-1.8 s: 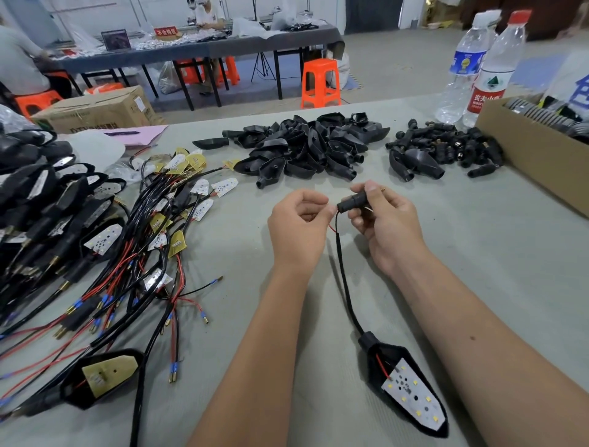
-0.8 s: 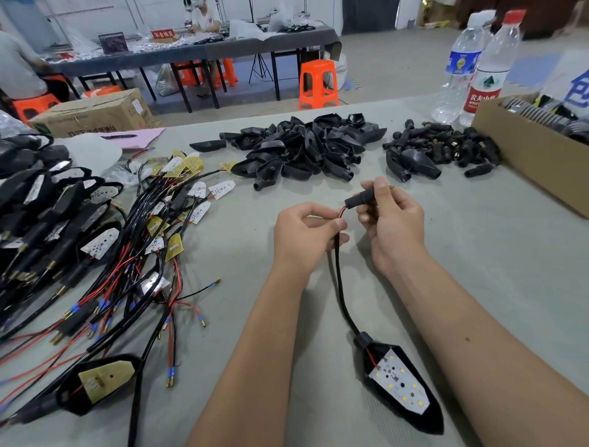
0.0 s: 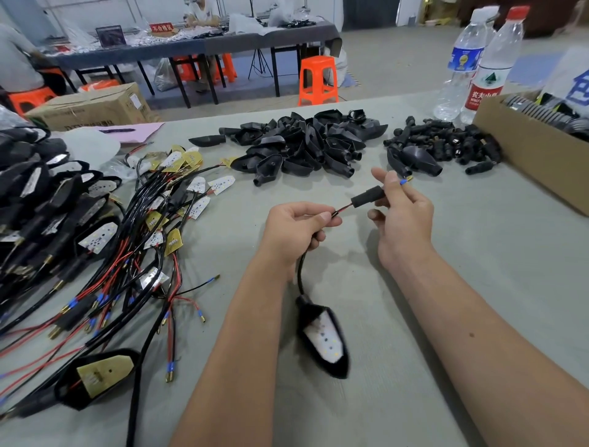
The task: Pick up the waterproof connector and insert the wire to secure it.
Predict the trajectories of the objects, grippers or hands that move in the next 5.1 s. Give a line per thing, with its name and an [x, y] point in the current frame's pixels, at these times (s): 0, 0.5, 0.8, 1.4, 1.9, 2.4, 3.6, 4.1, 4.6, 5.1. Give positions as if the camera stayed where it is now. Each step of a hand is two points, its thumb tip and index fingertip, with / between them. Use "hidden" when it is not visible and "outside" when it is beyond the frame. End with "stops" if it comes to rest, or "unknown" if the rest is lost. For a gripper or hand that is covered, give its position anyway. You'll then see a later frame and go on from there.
black mirror housing with LED board and cable: [323, 337] [284, 336] [273, 331] [263, 305] [271, 304] [271, 302] [252, 272] [261, 262] [262, 257] [222, 251]
black waterproof connector: [367, 196] [350, 196] [345, 210] [345, 206] [323, 211] [345, 210] [347, 191] [354, 196] [344, 200] [320, 204]
left hand: [326, 219]/[332, 216] [315, 214]/[320, 214] [314, 222]/[320, 223] [296, 219]/[299, 224] [325, 222]/[324, 213] [314, 233]/[313, 237] [289, 226]/[296, 235] [296, 224]/[291, 231] [293, 222]/[288, 232] [309, 213]/[302, 198]
right hand: [388, 175]/[373, 174] [369, 181]/[357, 189] [378, 180]/[364, 188] [386, 184]/[369, 191] [351, 189]/[349, 193] [383, 185]/[379, 186] [363, 182]/[355, 182] [391, 186]/[376, 184] [374, 188]/[367, 185] [359, 188]/[354, 186]

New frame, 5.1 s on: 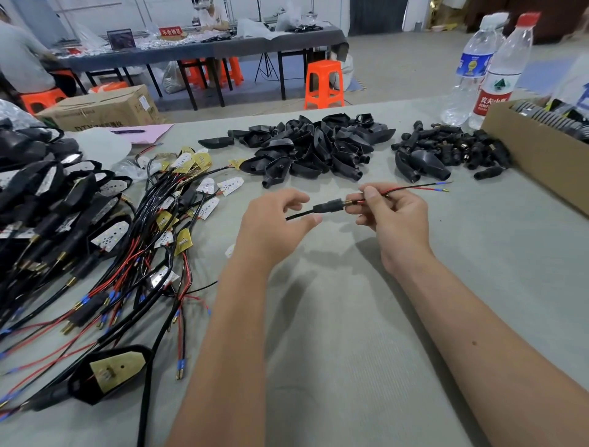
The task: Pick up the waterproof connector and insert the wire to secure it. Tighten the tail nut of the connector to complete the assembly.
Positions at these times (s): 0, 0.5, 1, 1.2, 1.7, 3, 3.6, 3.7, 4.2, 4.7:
black mirror housing with LED board and cable: [232, 251] [228, 264] [279, 278] [278, 274] [294, 259] [289, 246] [297, 255] [295, 256] [292, 256] [303, 234]
black waterproof connector: [329, 206] [327, 215] [332, 210] [326, 215] [335, 219] [331, 219] [330, 224] [330, 226] [323, 226] [336, 214]
left hand: [318, 215]/[311, 200] [323, 224]/[321, 220] [325, 224]/[320, 222] [322, 229]/[314, 225] [315, 240]/[308, 230] [307, 234]/[307, 224] [319, 237]/[318, 228] [319, 238]/[318, 228] [319, 233]/[322, 227] [300, 238]/[303, 229]
right hand: [368, 191]/[363, 189] [356, 200]/[361, 196] [353, 192]/[350, 197] [358, 192]/[355, 197] [385, 184]/[381, 187] [342, 210]/[343, 209] [336, 215]/[337, 215] [336, 216]/[337, 216] [351, 198]/[347, 207] [367, 189]/[366, 198]

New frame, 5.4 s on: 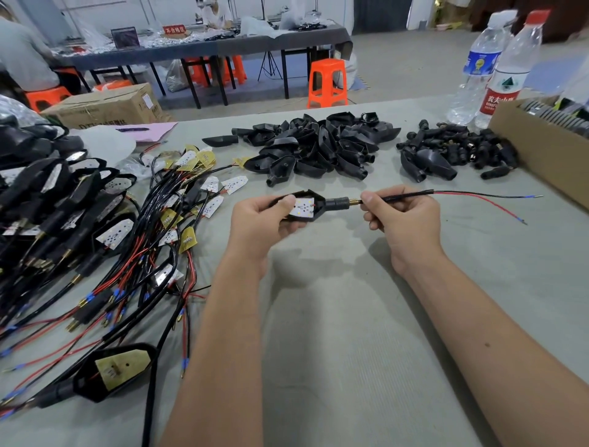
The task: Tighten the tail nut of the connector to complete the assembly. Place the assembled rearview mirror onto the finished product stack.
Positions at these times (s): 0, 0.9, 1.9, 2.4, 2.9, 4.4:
black mirror housing with LED board and cable: [301, 206] [281, 193] [36, 176] [43, 172] stops
black waterproof connector: [338, 204] [320, 191] [23, 211] [38, 205] stops
left hand: [291, 203]/[298, 204] [257, 187]/[277, 187] outside [152, 236]/[165, 237] [180, 278]/[170, 258] [327, 219]/[330, 226]
right hand: [364, 196]/[370, 200] [326, 196]/[325, 185] [54, 216]/[74, 203] [163, 255]/[184, 259] [183, 255]/[209, 255] [334, 207]/[332, 218]

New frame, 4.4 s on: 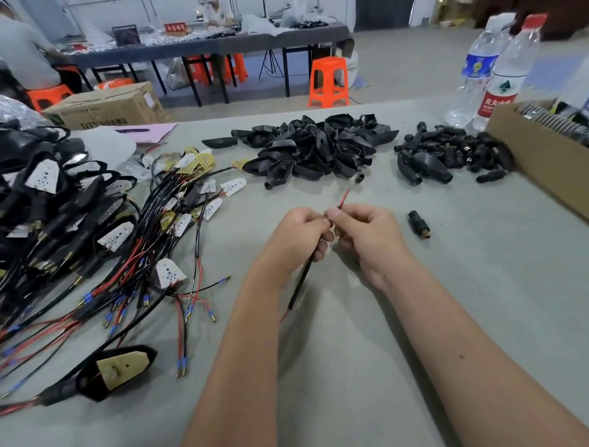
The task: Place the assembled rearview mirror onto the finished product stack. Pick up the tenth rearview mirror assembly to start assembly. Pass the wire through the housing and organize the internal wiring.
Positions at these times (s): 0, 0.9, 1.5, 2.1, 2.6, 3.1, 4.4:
LED board with black cable and red wires: [305, 272] [360, 202] [496, 185] [477, 177] [419, 193] [406, 199] [397, 201]
black mirror housing shell: hidden hidden hidden [345, 181] [293, 225] [317, 230] [349, 202]
left hand: [322, 223]/[325, 230] [295, 217]/[289, 244] [371, 202]/[377, 202] [352, 196]/[346, 191] [293, 243]/[297, 234] [314, 251]/[303, 222] [286, 217]/[291, 219]
right hand: [329, 212]/[327, 222] [400, 179]/[392, 183] [441, 180]/[435, 192] [410, 180]/[404, 191] [340, 209]/[344, 207] [330, 227]/[340, 220] [358, 196]/[362, 200]

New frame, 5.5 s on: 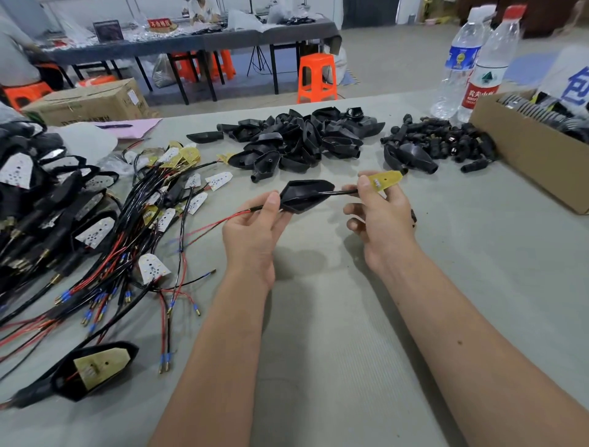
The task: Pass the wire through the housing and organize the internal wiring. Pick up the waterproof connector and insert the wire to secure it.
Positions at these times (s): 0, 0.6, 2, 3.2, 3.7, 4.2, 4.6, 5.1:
LED board with black cable and red wires: [339, 193] [330, 198] [254, 210] [259, 216] [262, 264] [268, 302] [270, 301] [269, 307]
black mirror housing shell: [304, 195] [286, 197] [324, 204] [329, 211] [339, 296] [299, 391] [289, 394] [288, 400]
black waterproof connector: [413, 218] [413, 218] [413, 218] hidden hidden [340, 203] [351, 201] [344, 202]
left hand: [278, 199]/[280, 198] [256, 190]/[251, 190] [299, 207]/[290, 208] [182, 206]/[205, 197] [228, 205]/[247, 202] [289, 215]/[309, 216] [297, 210]/[313, 220] [314, 217]/[321, 228]
right hand: [363, 180]/[360, 178] [365, 187]/[370, 186] [330, 192]/[347, 192] [332, 204]/[338, 206] [385, 181]/[402, 192] [346, 200]/[348, 198] [357, 194]/[349, 191] [350, 195]/[341, 189]

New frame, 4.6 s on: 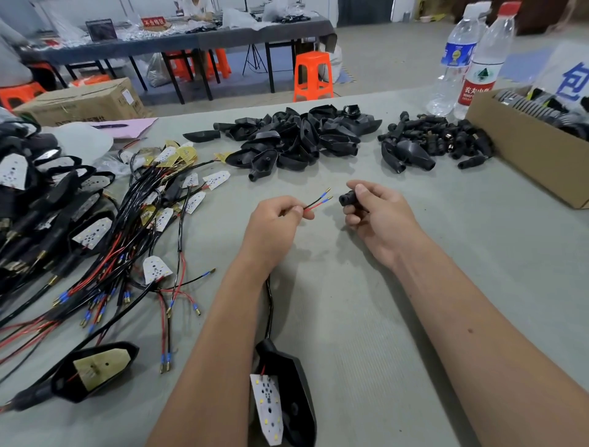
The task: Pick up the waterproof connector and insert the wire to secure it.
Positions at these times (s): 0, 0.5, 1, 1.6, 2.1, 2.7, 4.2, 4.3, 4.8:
LED board with black cable and red wires: [270, 300] [269, 305] [286, 291] [303, 277] [328, 269] [341, 281] [331, 276] stops
black mirror housing shell: [291, 392] [290, 397] [294, 397] [300, 396] [297, 385] [352, 393] [352, 390] stops
black waterproof connector: [350, 198] [343, 200] [321, 206] [323, 201] [338, 199] [332, 204] [336, 199] [339, 196] [334, 195]
left hand: [296, 207]/[312, 217] [313, 214]/[320, 225] [297, 208]/[306, 208] [305, 200]/[302, 192] [284, 204]/[286, 188] [315, 217]/[316, 222] [308, 202]/[308, 205] [305, 207]/[306, 209] [313, 213]/[310, 211]
right hand: [355, 191]/[347, 188] [349, 192]/[340, 187] [326, 202]/[332, 194] [335, 189]/[324, 194] [343, 186]/[343, 189] [336, 188]/[333, 197] [343, 189]/[339, 189] [346, 188]/[343, 187] [341, 189]/[336, 187]

